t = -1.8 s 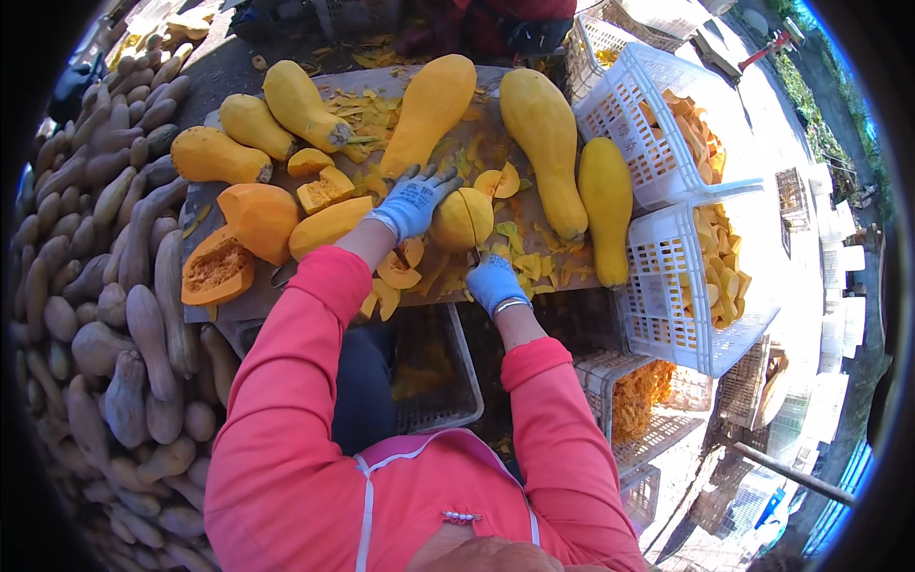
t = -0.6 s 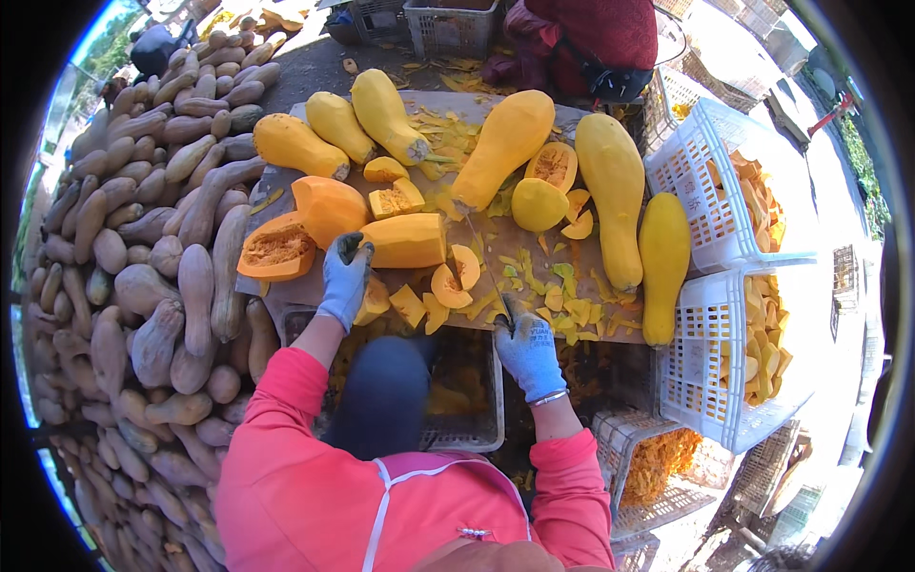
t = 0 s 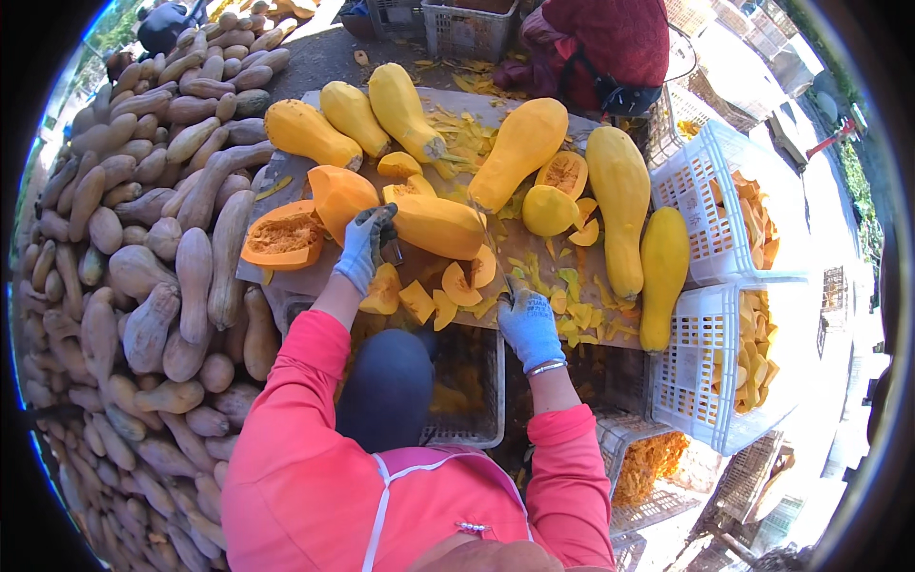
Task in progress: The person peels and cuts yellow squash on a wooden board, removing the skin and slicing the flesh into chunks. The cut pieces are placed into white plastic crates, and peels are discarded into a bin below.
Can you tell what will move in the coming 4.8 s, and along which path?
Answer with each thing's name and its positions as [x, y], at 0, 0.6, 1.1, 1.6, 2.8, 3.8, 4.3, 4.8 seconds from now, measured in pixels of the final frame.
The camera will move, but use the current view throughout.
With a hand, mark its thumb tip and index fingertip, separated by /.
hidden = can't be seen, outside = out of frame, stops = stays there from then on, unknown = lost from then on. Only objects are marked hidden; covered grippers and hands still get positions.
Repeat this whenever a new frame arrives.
steel cleaver: [500, 265] [477, 253] [540, 288] [531, 302] [541, 320] [508, 255] [508, 253] [507, 271]
orange peeled squash section: [436, 226] [433, 219] [513, 228] [513, 228] [513, 228] [486, 252] stops
bunch of orange squash chunks: [442, 290] [442, 290] [442, 290] [432, 281] [433, 214] [408, 212] stops
left hand: [390, 209]/[389, 207] [400, 179]/[409, 187] [503, 250]/[488, 202] [498, 307]/[518, 294] [426, 246]/[447, 229] [454, 238]/[458, 171] [470, 208]/[505, 179] [456, 218]/[500, 195]
right hand: [502, 300]/[508, 280] [500, 309]/[504, 283] [531, 323]/[537, 314] [515, 337]/[510, 337] [520, 363]/[519, 358] [507, 318]/[515, 302] [511, 313]/[517, 312] [507, 303]/[513, 301]

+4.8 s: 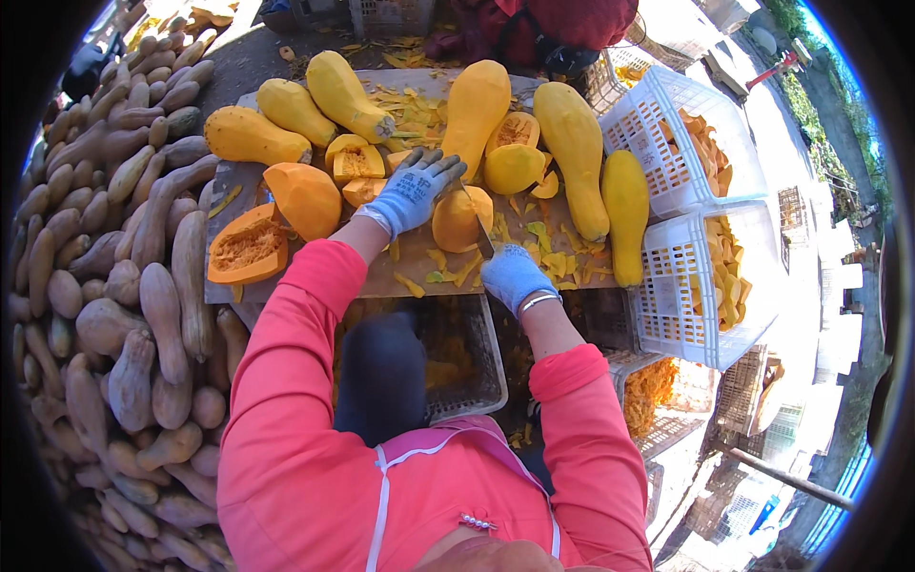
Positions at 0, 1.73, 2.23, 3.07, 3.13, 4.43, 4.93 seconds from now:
steel cleaver: [482, 236] [490, 300] [500, 290] [425, 217] [428, 219] [664, 314] [667, 308]
long yellow peeled squash: [625, 212] [625, 212] [625, 212] [625, 212] [625, 212] [612, 199] [592, 226]
orange peeled squash section: [460, 219] [467, 227] [448, 224] [384, 161] [389, 164] [415, 171] [415, 171]
long orange squash half with seeds: hidden hidden [442, 260] [377, 198] [380, 201] [416, 203] [416, 203]
left hand: [423, 194]/[463, 164] [469, 251]/[484, 210] [449, 227]/[448, 190] [359, 161]/[353, 137] [359, 163]/[352, 139] [588, 247]/[612, 251] [557, 283]/[583, 281]
right hand: [488, 267]/[492, 264] [505, 343]/[505, 325] [502, 333]/[497, 333] [411, 266]/[420, 262] [417, 265]/[425, 262] [639, 360]/[650, 340] [641, 352]/[650, 333]

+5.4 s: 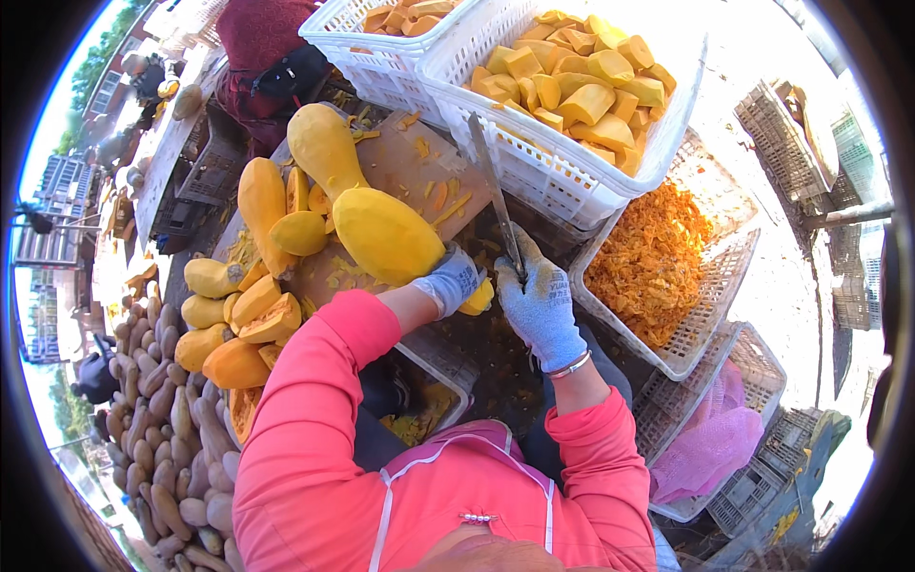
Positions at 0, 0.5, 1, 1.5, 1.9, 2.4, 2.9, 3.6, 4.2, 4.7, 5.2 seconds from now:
steel cleaver: [493, 189] [435, 234] [372, 277] [378, 286] [378, 284] [376, 282] [375, 247] [402, 241] [437, 202] [441, 268] [430, 255]
long yellow peeled squash: [400, 243] [307, 300] [310, 323] [313, 323] [313, 323] [315, 322] [320, 323] [310, 319] [310, 311] [318, 310] [325, 309]
squash stem end: hidden hidden hidden hidden hidden hidden [393, 266] [401, 253] [375, 257] outside hidden
left hand: [452, 301]/[472, 270] [370, 296]/[350, 251] [379, 297]/[350, 269] [379, 303]/[356, 273] [380, 301]/[358, 274] [379, 301]/[359, 273] [389, 299]/[362, 273] [403, 253]/[364, 218] [386, 265]/[364, 240] outside [329, 299]/[296, 270]
right hand: [503, 269]/[511, 229] [455, 296]/[459, 267] [403, 328]/[406, 300] [408, 339]/[412, 308] [407, 339]/[413, 306] [405, 335]/[415, 311] [398, 289]/[409, 284] [433, 299]/[429, 276] [460, 263]/[464, 247] [449, 290]/[459, 283] [459, 299]/[470, 289]

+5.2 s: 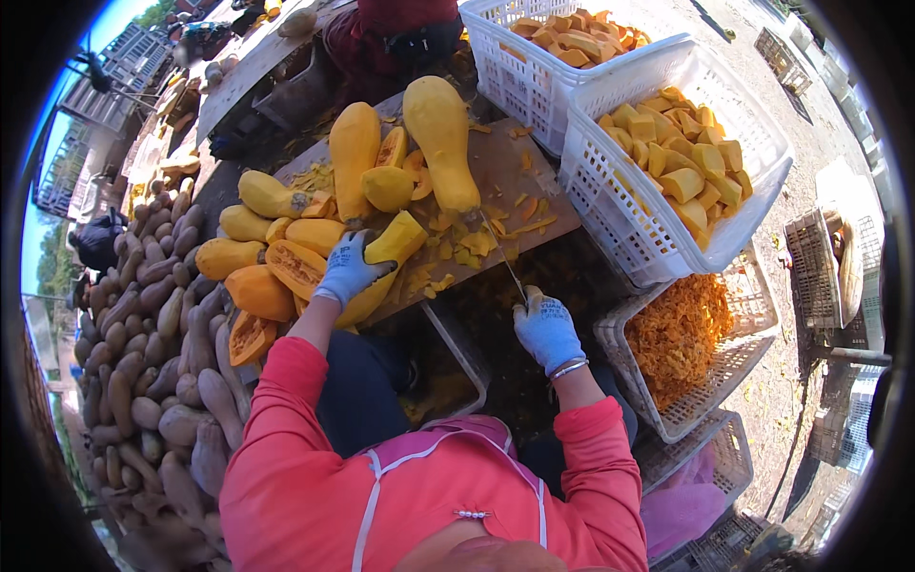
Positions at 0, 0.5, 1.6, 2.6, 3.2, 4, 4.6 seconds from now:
steel cleaver: [503, 257] [489, 255] [435, 272] [421, 256] [451, 272] [435, 246] [447, 239]
long yellow peeled squash: [375, 272] [356, 277] [366, 279] [361, 282] [363, 290] [386, 266] [387, 267]
left hand: [388, 263]/[363, 224] [413, 279]/[399, 237] [433, 277]/[430, 255] [423, 289]/[420, 258] [421, 303]/[415, 261] [392, 298]/[369, 238] [396, 296]/[364, 242]
right hand: [516, 305]/[525, 301] [508, 307]/[517, 295] [466, 322]/[470, 286] [453, 311]/[460, 283] [479, 324]/[484, 303] [451, 301]/[457, 274] [470, 276]/[474, 273]

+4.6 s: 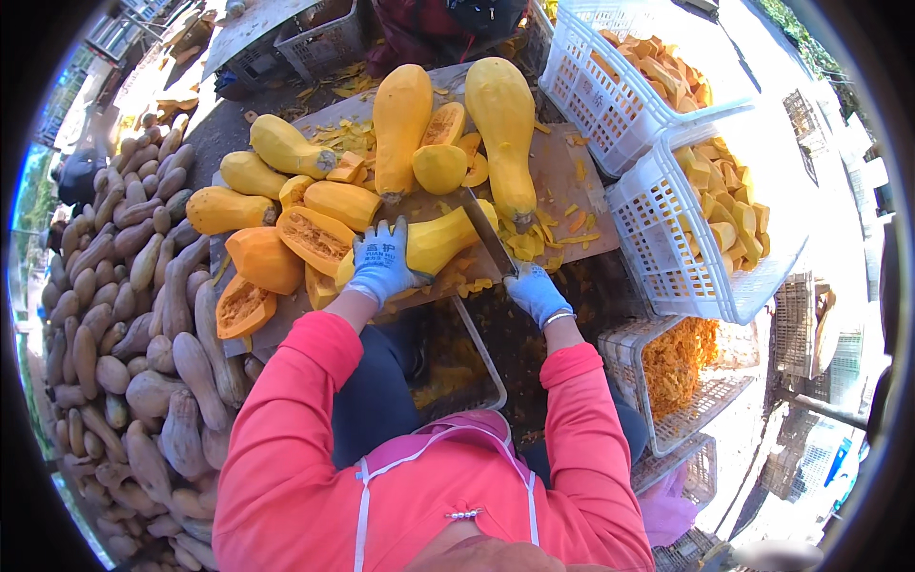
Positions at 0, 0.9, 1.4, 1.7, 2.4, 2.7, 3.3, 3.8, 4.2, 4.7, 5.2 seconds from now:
steel cleaver: [488, 232] [471, 226] [446, 184] [442, 240] [433, 239] [454, 229] [456, 238] [452, 239] [445, 213] [439, 229] [434, 219]
long yellow peeled squash: [416, 247] [405, 249] [405, 250] [399, 250] [402, 252] [403, 252] [401, 255] [404, 254] [407, 253] [389, 235] [395, 208]
left hand: [426, 283]/[399, 217] [426, 282]/[388, 222] [426, 277]/[389, 222] [420, 276]/[381, 223] [413, 280]/[377, 217] [409, 286]/[375, 224] [397, 269]/[375, 243] [400, 267]/[390, 243] [387, 261]/[387, 252] [388, 223]/[371, 210] [380, 166]/[388, 174]
right hand: [506, 274]/[508, 272] [492, 268]/[495, 265] [458, 264]/[461, 232] [468, 279]/[472, 278] [459, 288]/[462, 271] [471, 278]/[473, 259] [477, 283]/[480, 263] [472, 286]/[475, 269] [464, 258]/[470, 243] [455, 271]/[459, 263] [443, 264]/[448, 262]

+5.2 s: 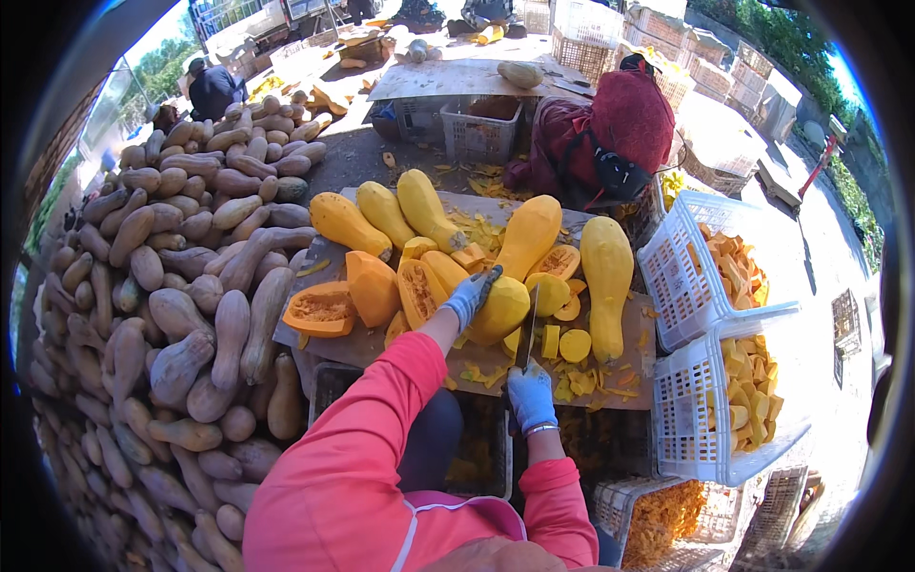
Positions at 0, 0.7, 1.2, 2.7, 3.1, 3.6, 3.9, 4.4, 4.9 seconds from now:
steel cleaver: [526, 332] [531, 337] [536, 350] [572, 445] [556, 465] [534, 461] [529, 467] stops
grey plastic peel bin: [443, 436] [443, 436] [443, 436] [421, 435] [428, 417] [425, 408] stops
left hand: [502, 269]/[502, 278] [514, 313]/[493, 286] [512, 306]/[482, 287] [326, 442]/[313, 434] [338, 448]/[330, 444] [344, 441]/[333, 439] stops
right hand: [517, 370]/[519, 371] [516, 383]/[522, 379] [527, 397]/[530, 391] [564, 485]/[563, 477] [547, 489]/[543, 486] [519, 492]/[529, 484] [518, 495]/[526, 490] [515, 497]/[523, 493] [519, 503]/[518, 498]

